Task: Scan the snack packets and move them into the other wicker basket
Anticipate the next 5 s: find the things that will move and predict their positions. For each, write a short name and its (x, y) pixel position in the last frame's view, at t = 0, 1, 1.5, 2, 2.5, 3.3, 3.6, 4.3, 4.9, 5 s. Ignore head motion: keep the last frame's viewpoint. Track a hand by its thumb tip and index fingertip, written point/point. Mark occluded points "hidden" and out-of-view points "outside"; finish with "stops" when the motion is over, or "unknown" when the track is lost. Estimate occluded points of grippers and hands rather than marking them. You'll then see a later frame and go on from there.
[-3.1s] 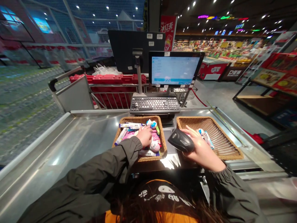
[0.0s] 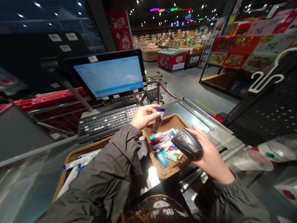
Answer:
black handheld barcode scanner: (187, 144) (114, 169) (103, 179) (106, 178) (129, 167) (203, 148) (206, 146) (201, 145) (138, 150) (129, 152)
long dark and silver snack bar: (158, 121) outside outside outside outside stops
small pink and white snack packet: hidden hidden hidden hidden hidden hidden hidden hidden (110, 138) (104, 141)
left hand: (160, 115)/(157, 119) (73, 153)/(74, 157) (63, 160)/(64, 165) (75, 160)/(74, 167) (95, 156)/(95, 158) (164, 149)/(164, 144) (170, 151)/(168, 146) (162, 139)/(164, 134) (100, 147)/(102, 146) (93, 150)/(95, 148)
right hand: (186, 152)/(183, 135) (121, 179)/(110, 166) (108, 190)/(98, 174) (112, 189)/(100, 174) (134, 177)/(124, 163) (202, 157)/(201, 139) (205, 154)/(204, 137) (201, 153)/(198, 137) (143, 160)/(135, 147) (135, 163)/(127, 150)

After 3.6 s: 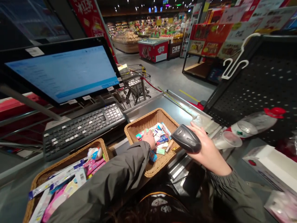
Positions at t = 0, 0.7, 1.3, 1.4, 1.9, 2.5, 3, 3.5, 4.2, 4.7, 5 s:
black handheld barcode scanner: (186, 139) (182, 139) (114, 159) (103, 164) (69, 171) (71, 174) (77, 172) (84, 169) (103, 158) (137, 146) (168, 132)
small pink and white snack packet: hidden hidden (50, 172) (42, 177) (22, 184) (18, 190) (19, 187) (43, 190) (62, 176) hidden hidden
left hand: (157, 147)/(155, 141) (147, 137)/(148, 131) (65, 166)/(69, 163) (57, 171)/(60, 167) (47, 178)/(42, 174) (45, 180)/(42, 173) (43, 181)/(41, 176) (63, 181)/(60, 177) (83, 181)/(85, 171) (103, 172)/(105, 160) (128, 154)/(131, 144)
right hand: (186, 147)/(184, 130) (182, 147)/(178, 131) (121, 168)/(111, 157) (112, 174)/(100, 162) (81, 179)/(65, 172) (82, 182)/(67, 177) (88, 180)/(72, 174) (95, 178)/(78, 169) (109, 171)/(99, 155) (136, 158)/(135, 137) (165, 144)/(166, 124)

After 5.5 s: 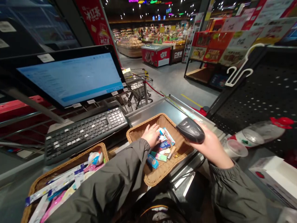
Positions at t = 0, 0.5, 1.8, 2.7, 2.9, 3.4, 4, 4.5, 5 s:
black handheld barcode scanner: (190, 130) (190, 127) (154, 138) (101, 162) (98, 166) (96, 171) (94, 179) (87, 186) (88, 189)
white and blue egg-shaped candy: (161, 131) hidden (123, 133) (81, 149) (82, 150) (80, 153) (75, 161) (65, 175) (80, 164)
left hand: (159, 141)/(161, 134) (164, 131)/(163, 131) (105, 144)/(107, 147) (53, 170)/(56, 175) (53, 171)/(55, 177) (50, 175)/(53, 180) (44, 184)/(48, 188) (37, 195)/(43, 198) (50, 187)/(55, 176)
right hand: (188, 138)/(189, 124) (189, 135)/(188, 123) (155, 148)/(151, 131) (111, 174)/(99, 163) (110, 177)/(95, 166) (109, 182)/(92, 170) (106, 189)/(88, 175) (99, 196)/(82, 185) (99, 199)/(82, 186)

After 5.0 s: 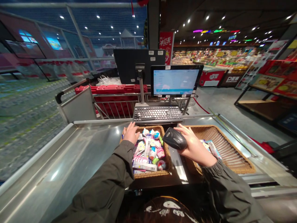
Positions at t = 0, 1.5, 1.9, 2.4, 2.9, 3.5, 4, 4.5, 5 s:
black handheld barcode scanner: (175, 139) (260, 146) (255, 145) (260, 144) (242, 133) (203, 132) (183, 142) (178, 144) (176, 144)
blue and red snack packet: hidden (210, 154) (210, 154) (215, 142) (207, 125) (173, 124) (159, 129) (155, 130) (153, 130)
left hand: (138, 132)/(140, 129) (207, 157)/(209, 152) (210, 152)/(213, 155) (214, 141)/(214, 142) (205, 126)/(204, 125) (168, 127)/(168, 127) (153, 132)/(154, 130) (147, 133)/(149, 131) (145, 133)/(147, 131)
right hand: (181, 148)/(173, 136) (257, 154)/(259, 138) (253, 152)/(253, 137) (256, 151)/(258, 137) (241, 141)/(242, 126) (205, 140)/(200, 130) (188, 150)/(181, 140) (184, 152)/(175, 141) (183, 152)/(173, 142)

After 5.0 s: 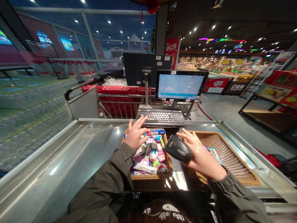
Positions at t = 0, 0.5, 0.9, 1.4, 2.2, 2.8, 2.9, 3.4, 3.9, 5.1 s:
black handheld barcode scanner: (179, 148) (176, 149) (169, 150) (172, 153) (244, 149) (244, 148) (244, 148) (243, 148) (251, 150) (188, 146)
blue and red snack packet: (155, 132) (144, 135) (136, 143) stops
green, pink and turquoise candy pack: hidden hidden hidden hidden hidden hidden hidden hidden (209, 156) (163, 131)
left hand: (148, 134)/(150, 133) (137, 138)/(138, 137) (130, 147)/(131, 145) (137, 147)/(139, 142) (198, 147)/(197, 144) (204, 161)/(206, 162) (202, 163)/(206, 164) (206, 169)/(211, 168) (212, 161)/(213, 157) (159, 135)/(158, 130)
right hand: (185, 156)/(176, 145) (181, 156)/(173, 145) (172, 158)/(166, 146) (176, 160)/(169, 147) (243, 158)/(242, 142) (244, 155)/(242, 141) (244, 156)/(241, 141) (244, 156)/(241, 142) (249, 157)/(250, 142) (192, 152)/(185, 142)

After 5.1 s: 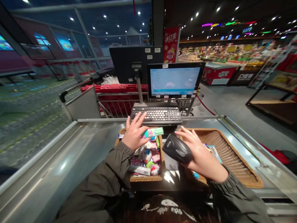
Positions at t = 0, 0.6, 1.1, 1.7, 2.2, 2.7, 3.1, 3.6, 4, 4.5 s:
black handheld barcode scanner: (177, 149) (164, 154) (164, 157) (166, 153) (159, 153) (153, 158) (157, 163) (220, 158) (259, 159) (256, 156)
green, pink and turquoise candy pack: (153, 132) (142, 137) (141, 138) (128, 145) (125, 157) (124, 163) (124, 163) hidden hidden hidden
left hand: (149, 137)/(148, 131) (139, 142)/(138, 136) (138, 142)/(137, 137) (125, 150)/(125, 144) (120, 162)/(123, 154) (120, 166)/(122, 157) (133, 159)/(135, 150) (181, 153)/(184, 146) (202, 152)/(204, 147) (207, 150)/(206, 151)
right hand: (182, 155)/(174, 144) (169, 162)/(162, 151) (168, 167)/(162, 153) (172, 162)/(164, 150) (162, 162)/(155, 151) (157, 166)/(149, 153) (160, 171)/(154, 156) (222, 169)/(216, 151) (259, 168)/(255, 151) (254, 164)/(253, 147)

